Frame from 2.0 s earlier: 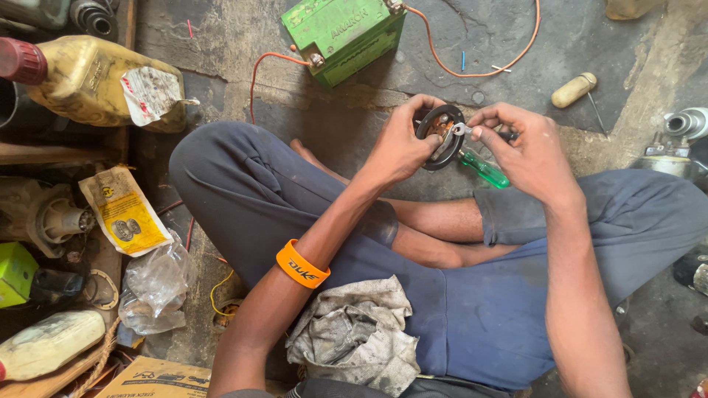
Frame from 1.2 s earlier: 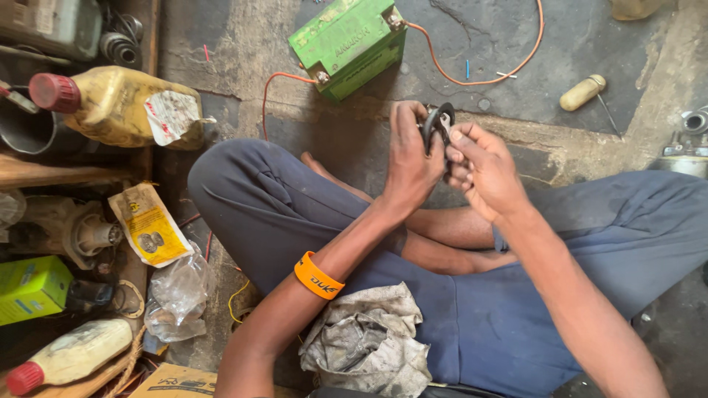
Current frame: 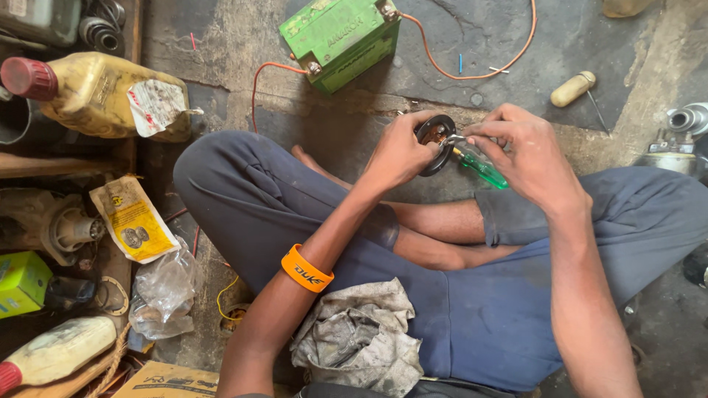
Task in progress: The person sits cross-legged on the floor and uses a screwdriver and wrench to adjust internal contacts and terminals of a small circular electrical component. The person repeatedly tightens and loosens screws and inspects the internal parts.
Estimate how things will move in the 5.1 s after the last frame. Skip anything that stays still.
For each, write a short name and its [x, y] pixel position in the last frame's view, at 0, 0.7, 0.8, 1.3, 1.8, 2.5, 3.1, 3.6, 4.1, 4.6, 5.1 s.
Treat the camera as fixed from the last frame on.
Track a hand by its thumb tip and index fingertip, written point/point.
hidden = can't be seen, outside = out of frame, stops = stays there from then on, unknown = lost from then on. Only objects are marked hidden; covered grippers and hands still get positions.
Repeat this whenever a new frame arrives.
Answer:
round black electrical component: [435, 144] [434, 145] [435, 146] [432, 138] [432, 125] [445, 126] [429, 124] [429, 134] [428, 136] [427, 136] [430, 144]
small metal wrench: [476, 138] [473, 140] [474, 141] [474, 135] [465, 134] [458, 144] [470, 136] [473, 132] [470, 134] [474, 138] [475, 141]
left hand: [433, 143]/[443, 121] [437, 144]/[441, 129] [436, 143]/[442, 125] [429, 136]/[441, 112] [432, 129]/[429, 98] [444, 127]/[435, 108] [425, 125]/[427, 102] [428, 132]/[434, 115] [428, 133]/[435, 118] [427, 133]/[432, 118] [432, 146]/[445, 128]
right hand: [474, 142]/[468, 129] [466, 146]/[463, 136] [465, 146]/[463, 137] [472, 137]/[467, 134] [464, 129]/[460, 134] [464, 137]/[451, 143] [468, 142]/[459, 132] [476, 135]/[467, 122] [473, 137]/[466, 126] [475, 139]/[465, 130] [470, 140]/[466, 134]

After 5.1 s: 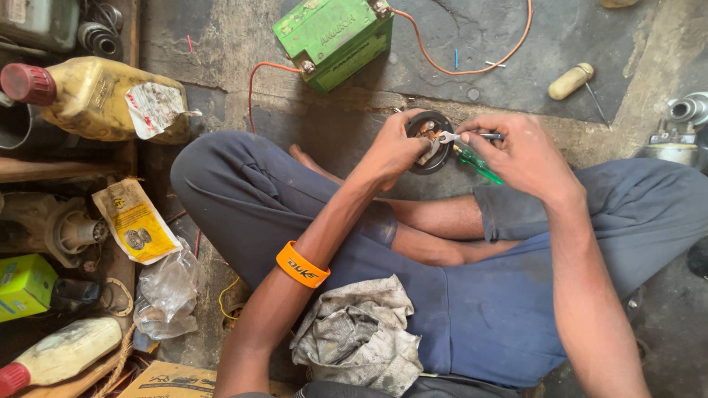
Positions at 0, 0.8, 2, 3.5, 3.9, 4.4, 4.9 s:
round black electrical component: [428, 142] [424, 136] [424, 111] [436, 139] stops
small metal wrench: [471, 137] [461, 133] [453, 140] [468, 128] stops
left hand: [430, 144]/[442, 125] [423, 140]/[434, 117] [419, 117]/[422, 87] [427, 141]/[440, 119] [425, 142]/[439, 115] stops
right hand: [466, 137]/[462, 131] [462, 131]/[462, 135] [452, 135]/[440, 145] [467, 134]/[462, 124] [469, 133]/[465, 122] stops

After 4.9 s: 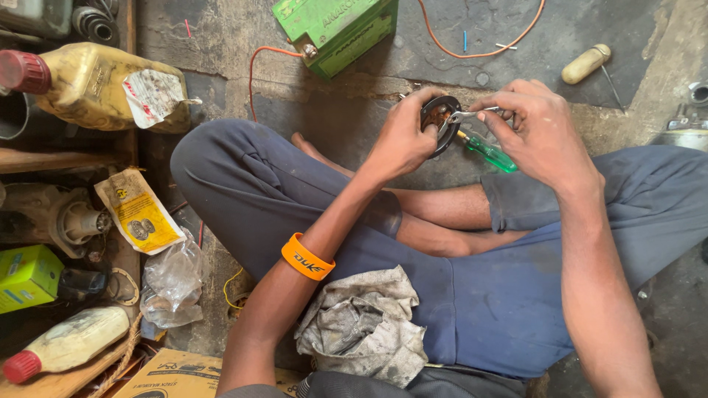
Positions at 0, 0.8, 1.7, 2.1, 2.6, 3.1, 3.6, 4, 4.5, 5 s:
round black electrical component: [440, 124] [446, 125] [453, 126] [448, 131] [442, 131] [443, 133] [442, 134] [439, 139] [426, 125] [428, 110]
small metal wrench: [478, 112] [487, 110] [491, 106] [489, 111] [487, 114] [488, 115] [485, 118] [479, 127] [465, 120] [445, 116]
left hand: [427, 126]/[441, 98] [440, 119]/[455, 95] [469, 117]/[465, 96] [442, 112]/[458, 95] [437, 134]/[459, 103] [446, 139]/[463, 104] [449, 132]/[462, 107] [447, 135]/[460, 116] [430, 113]/[440, 104] [422, 100]/[438, 75]
right hand: [480, 118]/[476, 105] [489, 112]/[484, 104] [494, 112]/[488, 102] [494, 114]/[492, 104] [496, 115]/[488, 106] [492, 117]/[490, 109] [489, 120]/[491, 109] [481, 130]/[477, 120] [463, 120]/[465, 117] [450, 113]/[449, 134]

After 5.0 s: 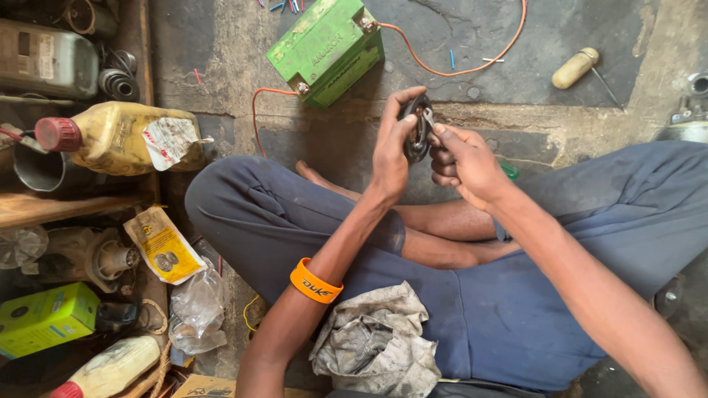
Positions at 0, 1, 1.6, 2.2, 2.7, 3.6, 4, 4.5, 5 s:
round black electrical component: [417, 128] [427, 117] [428, 118] [434, 120] [425, 130] [426, 141] stops
small metal wrench: [437, 132] [450, 127] [450, 132] [459, 131] [478, 116] [464, 134] [461, 133] stops
left hand: [410, 120]/[423, 94] [422, 118]/[411, 89] [437, 132]/[412, 107] [435, 119]/[426, 94] [402, 96]/[432, 105] [405, 97]/[436, 120] [407, 99]/[434, 119] [407, 99]/[430, 124] [408, 103]/[427, 133]
right hand: [441, 127]/[442, 148] [455, 120]/[444, 132] [457, 127]/[443, 130] [461, 130]/[452, 141] [482, 118]/[476, 105] [475, 137]/[468, 128] [473, 134]/[467, 128] [473, 135]/[467, 123] [462, 138]/[457, 127]

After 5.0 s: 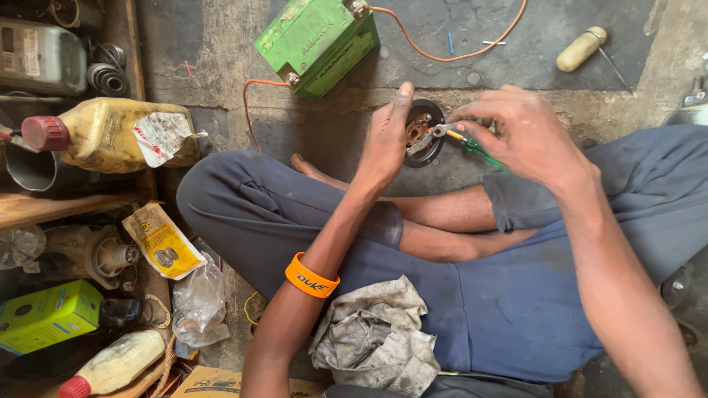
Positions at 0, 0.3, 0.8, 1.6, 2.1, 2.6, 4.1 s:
round black electrical component: [420, 133] [414, 130] [406, 122] [413, 118] [423, 118] [424, 120] [419, 126]
small metal wrench: [459, 127] [454, 125] [447, 120] [457, 116] [464, 110] [463, 109] [453, 113]
left hand: [405, 89]/[426, 121] [399, 93]/[425, 110] [384, 88]/[412, 92] [394, 83]/[414, 94] [412, 95]/[420, 87] [414, 93]/[425, 86] [420, 103]/[423, 105]
right hand: [461, 127]/[457, 115] [456, 126]/[456, 114] [443, 118]/[446, 117] [455, 115]/[455, 108] [459, 109]/[459, 104] [460, 108]/[462, 105] [453, 115]/[453, 118]

